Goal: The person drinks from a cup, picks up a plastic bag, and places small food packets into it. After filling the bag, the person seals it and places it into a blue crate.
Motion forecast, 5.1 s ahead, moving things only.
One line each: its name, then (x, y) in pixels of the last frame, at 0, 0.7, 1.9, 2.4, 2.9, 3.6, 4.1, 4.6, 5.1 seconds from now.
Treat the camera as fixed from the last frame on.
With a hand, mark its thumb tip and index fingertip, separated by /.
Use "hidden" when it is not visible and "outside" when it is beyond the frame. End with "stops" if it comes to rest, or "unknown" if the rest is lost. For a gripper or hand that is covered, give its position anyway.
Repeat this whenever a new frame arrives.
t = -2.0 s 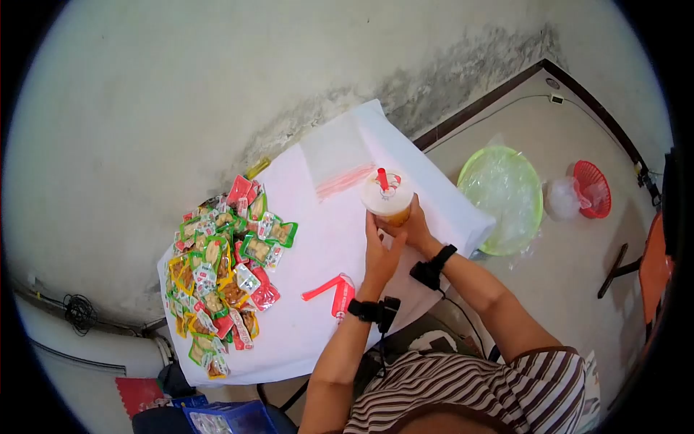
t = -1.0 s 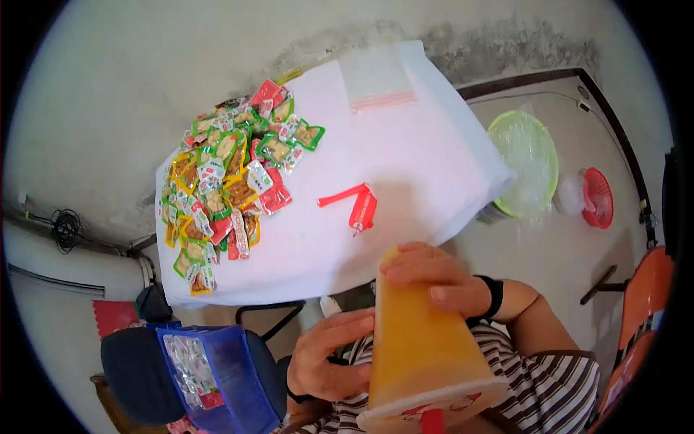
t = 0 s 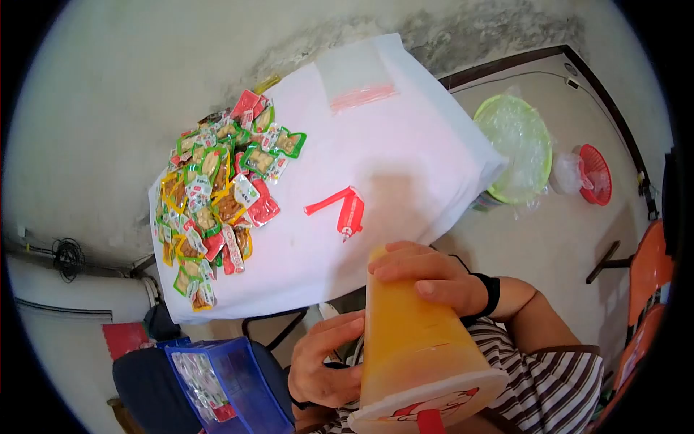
cup of orange drink with red straw: (418, 347) (422, 288) (413, 122) (395, 108) (307, 59) (348, 63) (537, 161) (556, 219) (533, 217)
left hand: (367, 353)/(351, 328) (380, 292)/(382, 275) (404, 154)/(382, 118) (340, 182)/(327, 154) (314, 224)/(299, 200) (315, 221)/(302, 197) (311, 214)/(303, 195) (342, 198)/(322, 176) (410, 198)/(398, 177)
right hand: (395, 320)/(393, 286) (418, 279)/(406, 216) (397, 137)/(420, 94) (375, 109)/(392, 70) (284, 57)/(304, 29) (328, 58)/(338, 25) (537, 174)/(555, 135) (556, 219)/(576, 209) (532, 207)/(546, 213)

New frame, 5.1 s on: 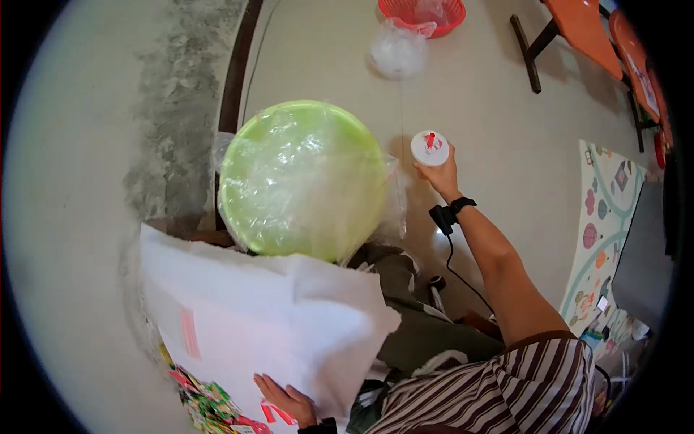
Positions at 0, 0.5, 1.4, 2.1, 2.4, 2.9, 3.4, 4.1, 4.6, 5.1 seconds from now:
cup of orange drink with red straw: (429, 150) (431, 147) (431, 169) stops
red straw wrapper: (275, 413) (275, 413) (275, 413) outside outside outside outside outside outside hidden
clear zip bag: hidden hidden hidden hidden hidden hidden hidden (161, 335) (163, 332) (221, 407)
left hand: (286, 382)/(264, 374) (300, 398)/(267, 392) (295, 386)/(269, 378) (295, 424)/(288, 420) outside outside outside/(291, 430) outside outside (256, 421)/(247, 411)
right hand: (415, 161)/(438, 137) (416, 158)/(442, 144) (419, 187)/(419, 159) (297, 399)/(273, 398) (293, 406)/(275, 406) (290, 416)/(290, 417) outside (174, 335)/(171, 331) (171, 330)/(171, 327) (242, 421)/(240, 423)

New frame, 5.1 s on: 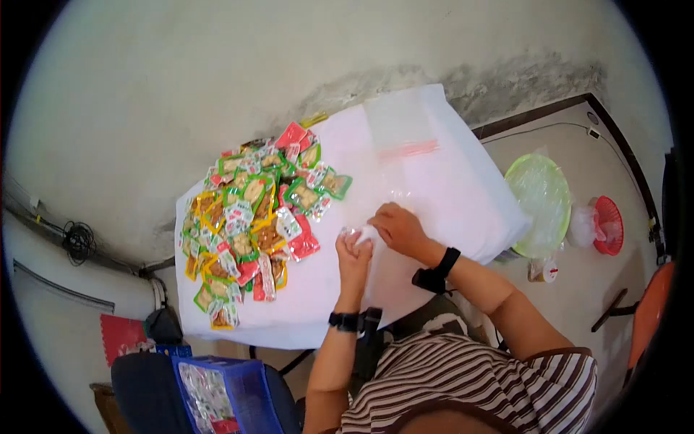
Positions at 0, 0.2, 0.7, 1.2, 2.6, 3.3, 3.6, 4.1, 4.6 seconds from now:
clear zip bag: (380, 195) (380, 212) (380, 216) (392, 213) (396, 218) (403, 210) (400, 209) (401, 210) (393, 218)
dark green snack packet: (331, 181) (331, 181) (331, 181) (331, 181) (321, 195) (405, 266) (408, 267) (403, 268) (416, 243)
left hand: (368, 240)/(350, 227) (361, 246)/(337, 238) (364, 256)/(362, 254) (372, 247)/(371, 242) (300, 194)/(303, 187) (387, 245)/(388, 242) (379, 249)/(365, 246) (380, 243)/(377, 234) (381, 255)/(382, 252)
right hand: (378, 223)/(376, 221) (379, 251)/(373, 248) (392, 247)/(387, 244) (410, 245)/(409, 242) (419, 238)/(418, 233) (420, 239)/(415, 236) (429, 268)/(433, 254) (420, 272)/(424, 266) (429, 250)/(426, 246)

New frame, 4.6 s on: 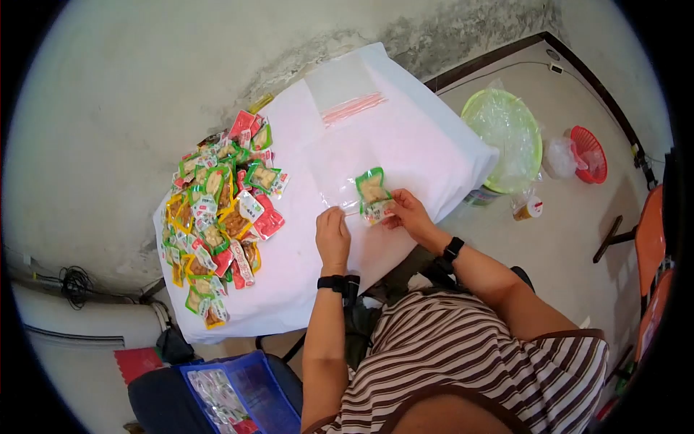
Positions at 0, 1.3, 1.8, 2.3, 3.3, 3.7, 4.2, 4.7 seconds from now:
clear zip bag: (345, 176) (372, 178) (366, 177) (363, 173) (362, 181) stops
dark green snack packet: (374, 195) (382, 193) (381, 186) (381, 160) stops
red snack packet: (268, 218) (268, 218) (268, 218) (268, 218) (268, 214) (261, 201) (280, 226) (297, 231)
left hand: (341, 215)/(342, 211) (371, 217)/(366, 196) (371, 220)/(364, 201) (377, 220)/(375, 204) (283, 234)/(273, 219) (274, 219)/(268, 210) (255, 233)/(254, 233) (282, 251)/(275, 251)
right hand: (389, 201)/(387, 197) (407, 227)/(409, 221) (385, 215)/(383, 210) (382, 190)/(381, 186) (389, 210)/(388, 204) (381, 209)/(380, 207) stops

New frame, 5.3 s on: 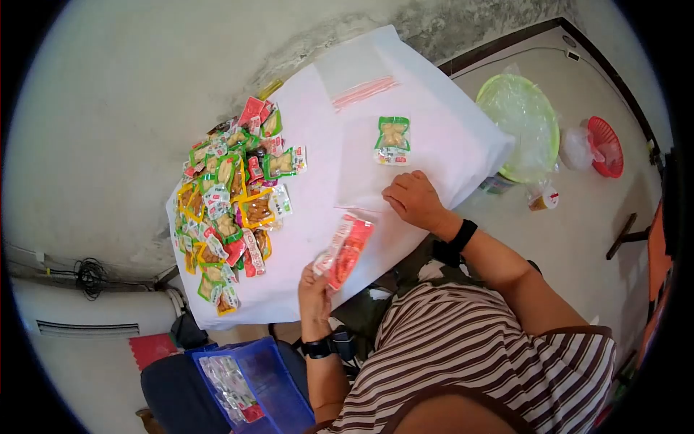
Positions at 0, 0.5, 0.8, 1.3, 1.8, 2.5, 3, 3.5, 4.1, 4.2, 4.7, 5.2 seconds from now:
red snack packet: (345, 250) (359, 193) (369, 184) (375, 188) (373, 181) (362, 162) (355, 158) stops
yellow snack packet: (264, 206) (264, 206) (264, 206) (264, 206) (264, 206) (264, 206) (264, 206) (257, 209) (278, 205) (292, 204) (432, 202) (407, 204)
left hand: (327, 267)/(321, 254) (353, 212)/(343, 204) (361, 212)/(347, 211) (369, 221)/(366, 220) (371, 221)/(368, 220) (375, 220)/(370, 219) (379, 218)/(374, 217) (283, 208)/(282, 211) (287, 204)/(285, 206) (304, 210)/(302, 211) (395, 221)/(384, 197) (389, 205)/(392, 191)
right hand: (390, 196)/(389, 195) (398, 204)/(390, 200) (399, 210)/(393, 206) (394, 211)/(385, 196) (397, 206)/(392, 195) (383, 189)/(380, 187) (385, 173)/(384, 170) (409, 189)/(402, 185) (384, 228)/(379, 220) (379, 229)/(375, 217) (450, 201)/(441, 197) (420, 202)/(414, 203)

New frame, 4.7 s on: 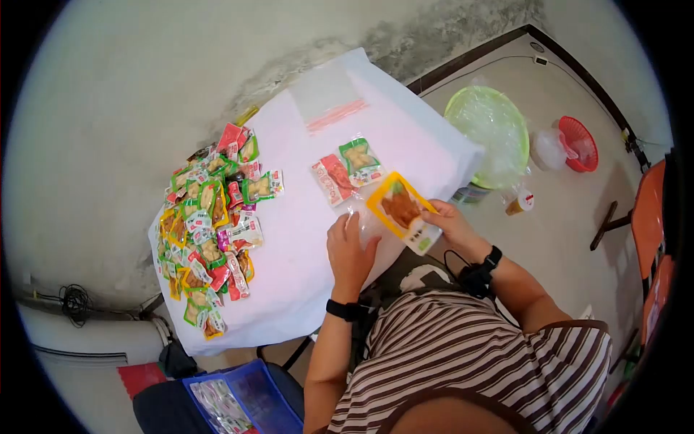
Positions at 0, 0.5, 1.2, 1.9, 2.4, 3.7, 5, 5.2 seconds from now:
yellow snack packet: (404, 213) (380, 218) (340, 182) (335, 177) stops
light green snack packet: (207, 197) (207, 197) (207, 197) (207, 197) (208, 200) (391, 218) (349, 159) (348, 159)
left hand: (371, 234)/(358, 213) (364, 220)/(366, 207) (368, 221)/(369, 208) (290, 215)/(283, 205) (222, 219)/(211, 211) (366, 212)/(369, 197) (362, 222)/(355, 206) (282, 236)/(268, 226)
right hand: (422, 211)/(413, 208) (394, 215)/(389, 217) (369, 199)/(364, 185) (379, 206)/(370, 200) (388, 223)/(380, 226) (400, 221)/(392, 220) (382, 190)/(377, 172) (402, 203)/(391, 203)

